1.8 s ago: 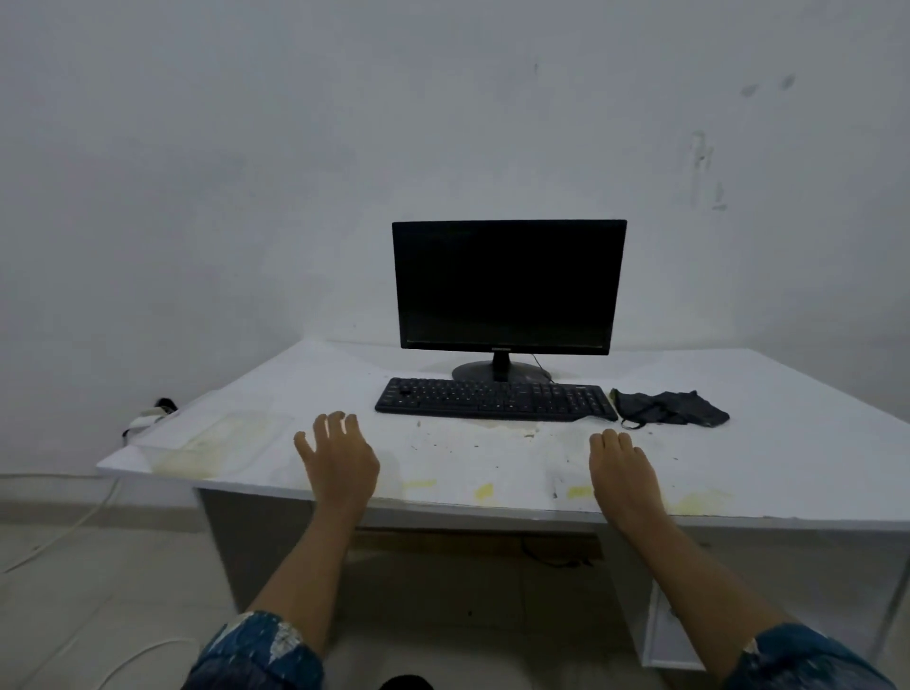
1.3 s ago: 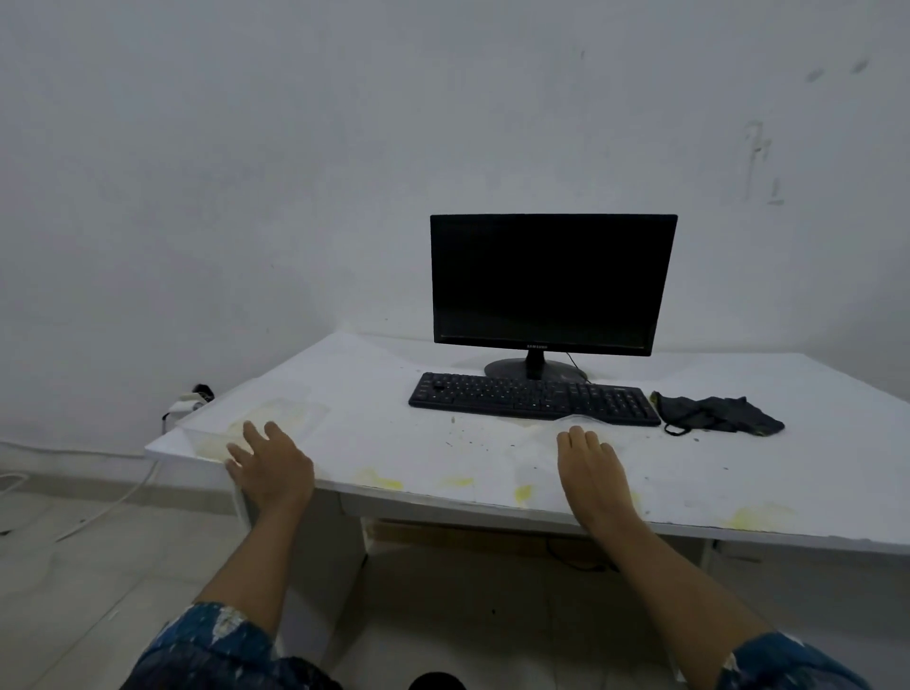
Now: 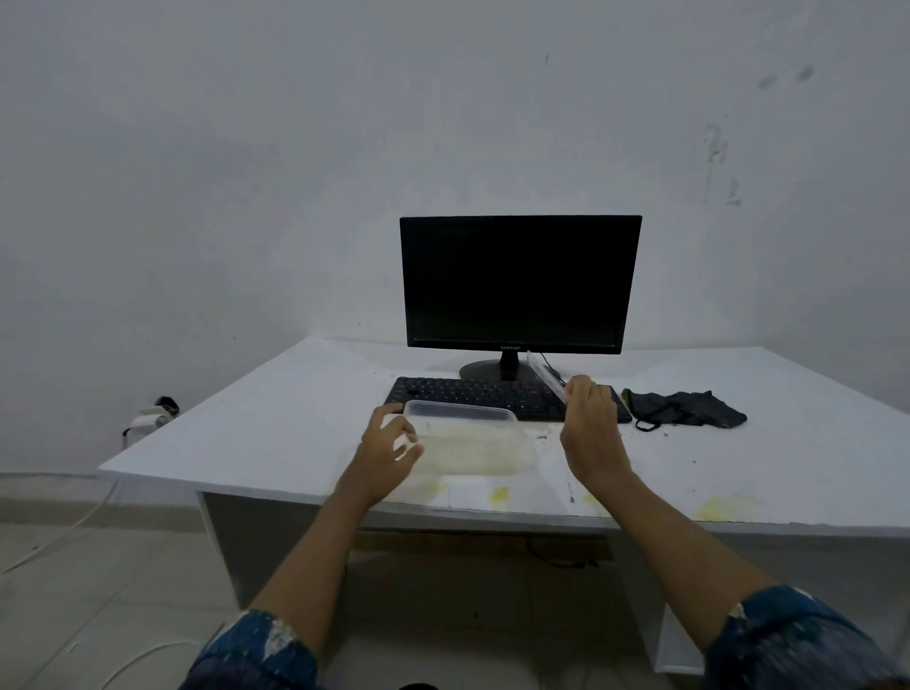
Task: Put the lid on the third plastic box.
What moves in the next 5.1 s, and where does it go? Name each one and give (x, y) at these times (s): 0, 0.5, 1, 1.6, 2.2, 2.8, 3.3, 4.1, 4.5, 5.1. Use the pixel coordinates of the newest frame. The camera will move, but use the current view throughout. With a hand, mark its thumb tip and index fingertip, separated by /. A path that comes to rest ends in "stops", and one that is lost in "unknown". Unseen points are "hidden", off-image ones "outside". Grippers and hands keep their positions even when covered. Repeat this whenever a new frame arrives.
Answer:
clear plastic box: (466, 442) (500, 445) (497, 446) (489, 447) (492, 449) stops
clear plastic lid: (555, 381) (556, 394) (504, 417) (489, 419) (492, 421) (495, 412) (491, 424) (492, 428) stops
left hand: (419, 444)/(413, 441) (459, 455)/(427, 399) (460, 459)/(423, 399) (450, 467)/(431, 400) (457, 466)/(431, 400) (445, 450)/(432, 392) (447, 431)/(426, 394) (481, 411)/(475, 402) stops
right hand: (590, 410)/(568, 405) (577, 413)/(585, 418) (573, 435)/(566, 440) (523, 410)/(544, 395) (530, 421)/(545, 399) (556, 421)/(565, 385) (550, 434)/(552, 398) (500, 415)/(521, 403) (514, 393)/(522, 402) (521, 395)/(525, 432)

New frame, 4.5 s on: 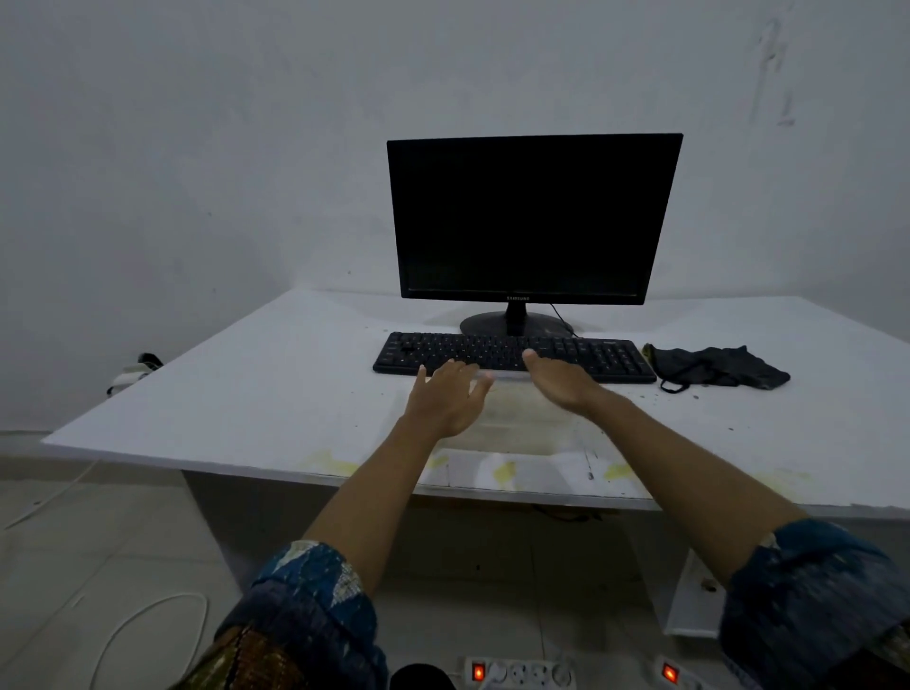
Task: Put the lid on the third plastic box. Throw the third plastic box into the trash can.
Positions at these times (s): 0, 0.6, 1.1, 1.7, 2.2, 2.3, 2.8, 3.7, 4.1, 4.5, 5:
clear plastic box: (502, 418) (502, 418) (500, 420) (498, 420) (496, 420) (497, 421) (501, 418) (427, 423) (341, 429) (229, 467) (114, 555)
clear plastic lid: (502, 394) (502, 393) (501, 395) (498, 396) (496, 395) (497, 396) (501, 394) (428, 388) (342, 403) (227, 442) (111, 529)
left hand: (487, 376)/(476, 366) (485, 378)/(474, 366) (489, 377)/(467, 360) (471, 367)/(466, 361) (470, 362)/(460, 357) (462, 364)/(455, 355) (425, 382)/(425, 389) (339, 364)/(336, 390) (247, 387)/(233, 421) (104, 434)/(79, 478) outside
right hand: (524, 352)/(531, 361) (531, 355)/(536, 398) (533, 356)/(536, 385) (528, 362)/(532, 382) (524, 362)/(527, 377) (525, 364)/(529, 376) (562, 359)/(562, 372) (510, 366)/(513, 383) (430, 371)/(432, 390) (324, 394)/(323, 419) (215, 466)/(220, 484)

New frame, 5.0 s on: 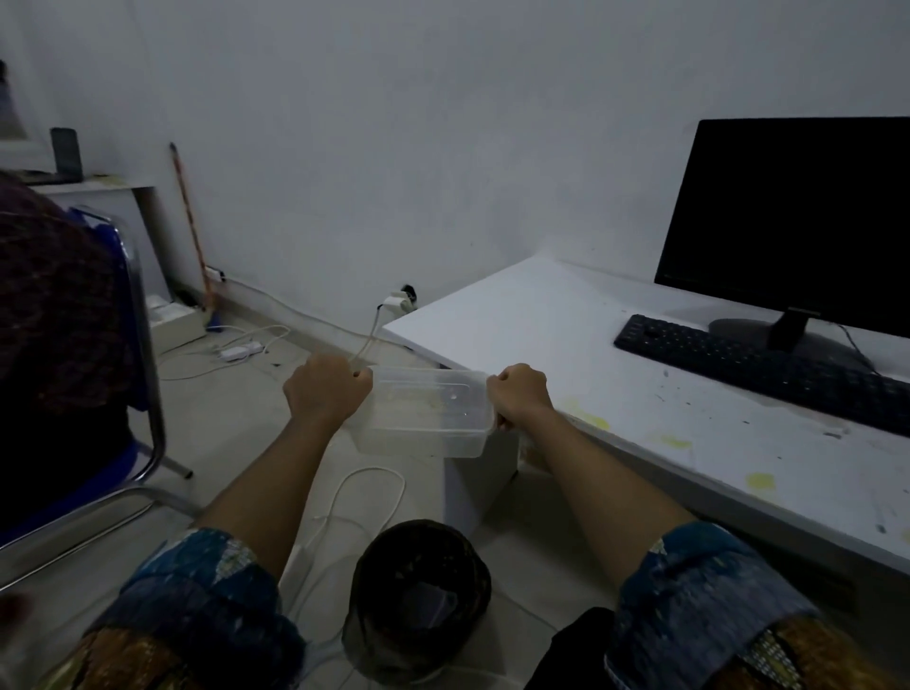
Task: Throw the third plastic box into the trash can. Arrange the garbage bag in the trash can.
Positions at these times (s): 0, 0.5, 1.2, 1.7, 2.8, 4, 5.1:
clear plastic box: (427, 415) (412, 466) (415, 495) (427, 529) (408, 554) stops
clear plastic lid: (428, 398) (415, 455) (419, 492) (428, 529) (408, 557) stops
black garbage bag: (417, 599) (417, 599) (417, 599) (417, 599) (419, 582) (414, 596) (413, 575)
left hand: (359, 365)/(341, 384) (353, 432)/(340, 444) (372, 488)/(367, 494) (372, 546)/(369, 547) (394, 607)/(365, 596) (391, 650)/(389, 654) (368, 626)/(366, 631)
right hand: (497, 380)/(493, 395) (477, 444)/(478, 444) (480, 501)/(476, 497) (479, 540)/(491, 527) (442, 584)/(446, 582) (451, 604)/(461, 618) (451, 573)/(452, 584)

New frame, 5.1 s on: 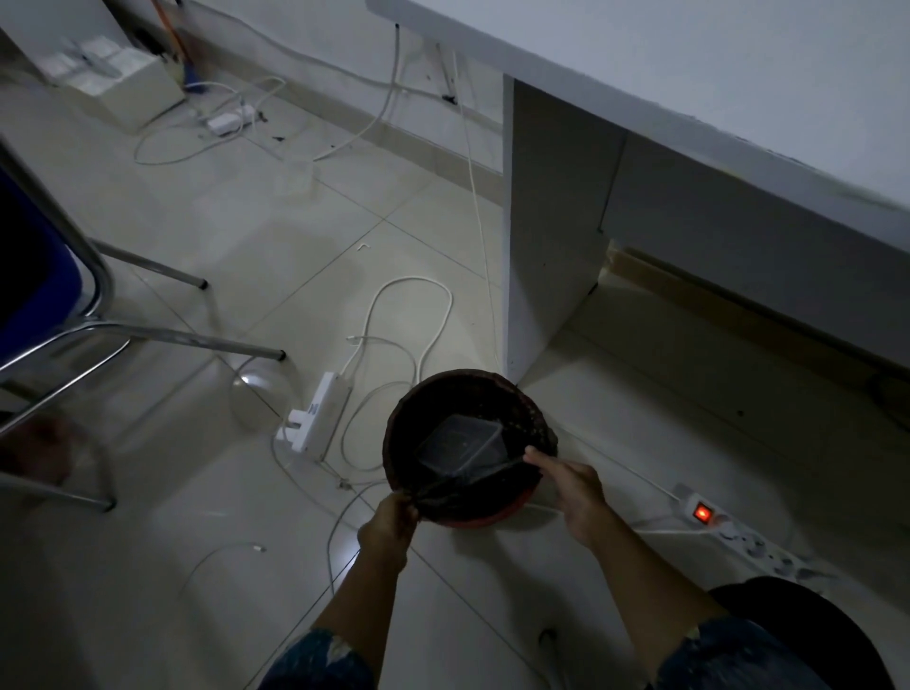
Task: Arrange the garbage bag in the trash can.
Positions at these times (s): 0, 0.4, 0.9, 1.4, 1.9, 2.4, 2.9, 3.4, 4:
black garbage bag: (468, 450) (455, 458) (452, 467) (450, 461) (450, 462) (445, 458) (449, 460) (453, 465) (450, 483)
red plastic trash basket: (468, 454) (450, 472) stops
left hand: (412, 499)/(411, 498) (387, 460)/(386, 460) (398, 458)/(406, 444) (366, 435)/(373, 429) (383, 465)/(344, 445) (318, 443)/(319, 435) (411, 496)/(351, 452) (394, 455)/(396, 459) (374, 469)/(389, 459)
right hand: (522, 453)/(522, 463) (529, 435)/(526, 430) (526, 439)/(514, 461) (542, 442)/(548, 444) (556, 455)/(559, 441) (611, 442)/(599, 426) (541, 445)/(573, 435) (528, 477)/(553, 406) (528, 493)/(546, 481)

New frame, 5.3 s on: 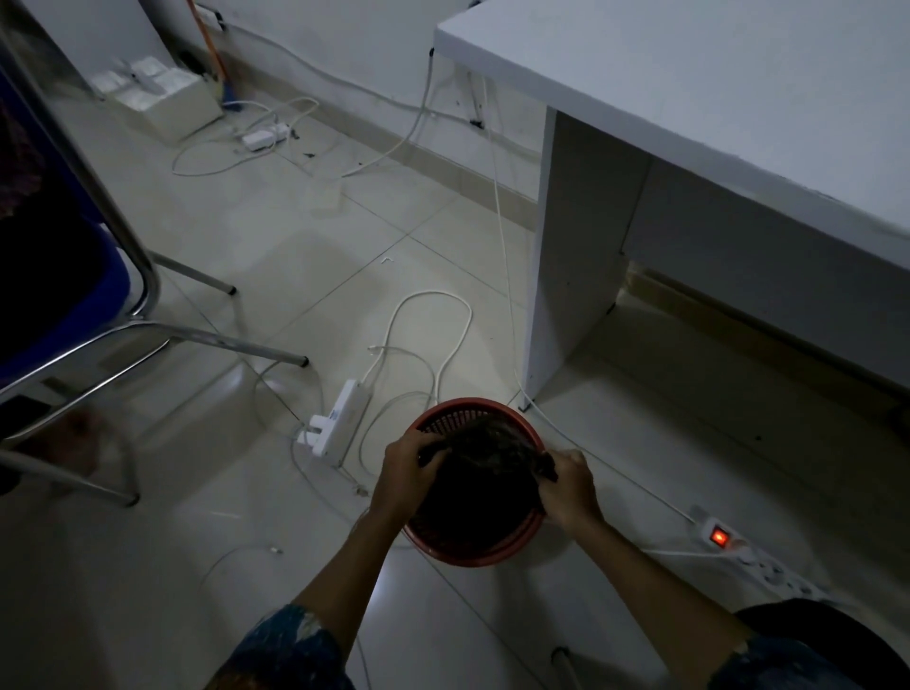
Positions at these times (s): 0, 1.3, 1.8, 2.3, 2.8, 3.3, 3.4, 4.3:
black garbage bag: (478, 481) (482, 486) (487, 497) (486, 496) (468, 494) (465, 487) (474, 488) (475, 507)
left hand: (445, 445)/(448, 434) (488, 458)/(468, 420) (501, 463)/(498, 440) (501, 459)/(511, 445) (496, 440)/(493, 420) (478, 395)/(468, 419) (454, 427)/(463, 479) (480, 486)/(463, 480)
right hand: (541, 470)/(531, 472) (482, 467)/(484, 456) (484, 469)/(482, 425) (501, 448)/(499, 442) (499, 503)/(460, 471) (515, 459)/(514, 444) (517, 466)/(517, 462) (507, 501)/(506, 514)

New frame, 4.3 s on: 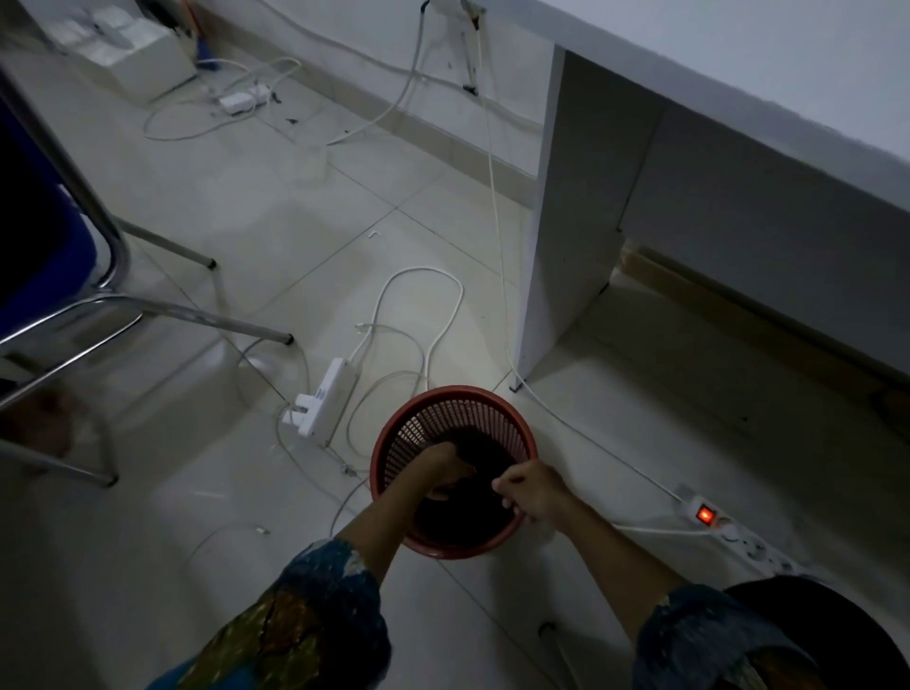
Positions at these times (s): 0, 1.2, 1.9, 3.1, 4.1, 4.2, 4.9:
black garbage bag: (464, 488) (463, 535) (456, 529) (456, 537) (456, 532) (457, 532) (460, 546)
left hand: (468, 467)/(452, 461) (471, 529)/(479, 494) (454, 486)/(448, 451) (458, 522)/(469, 497) (453, 504)/(444, 513) (454, 498)/(440, 501) (486, 431)/(467, 367)
right hand: (497, 482)/(496, 495) (477, 486)/(480, 481) (453, 500)/(470, 466) (473, 499)/(483, 481) (460, 518)/(478, 501) (468, 519)/(475, 494) (518, 481)/(530, 420)

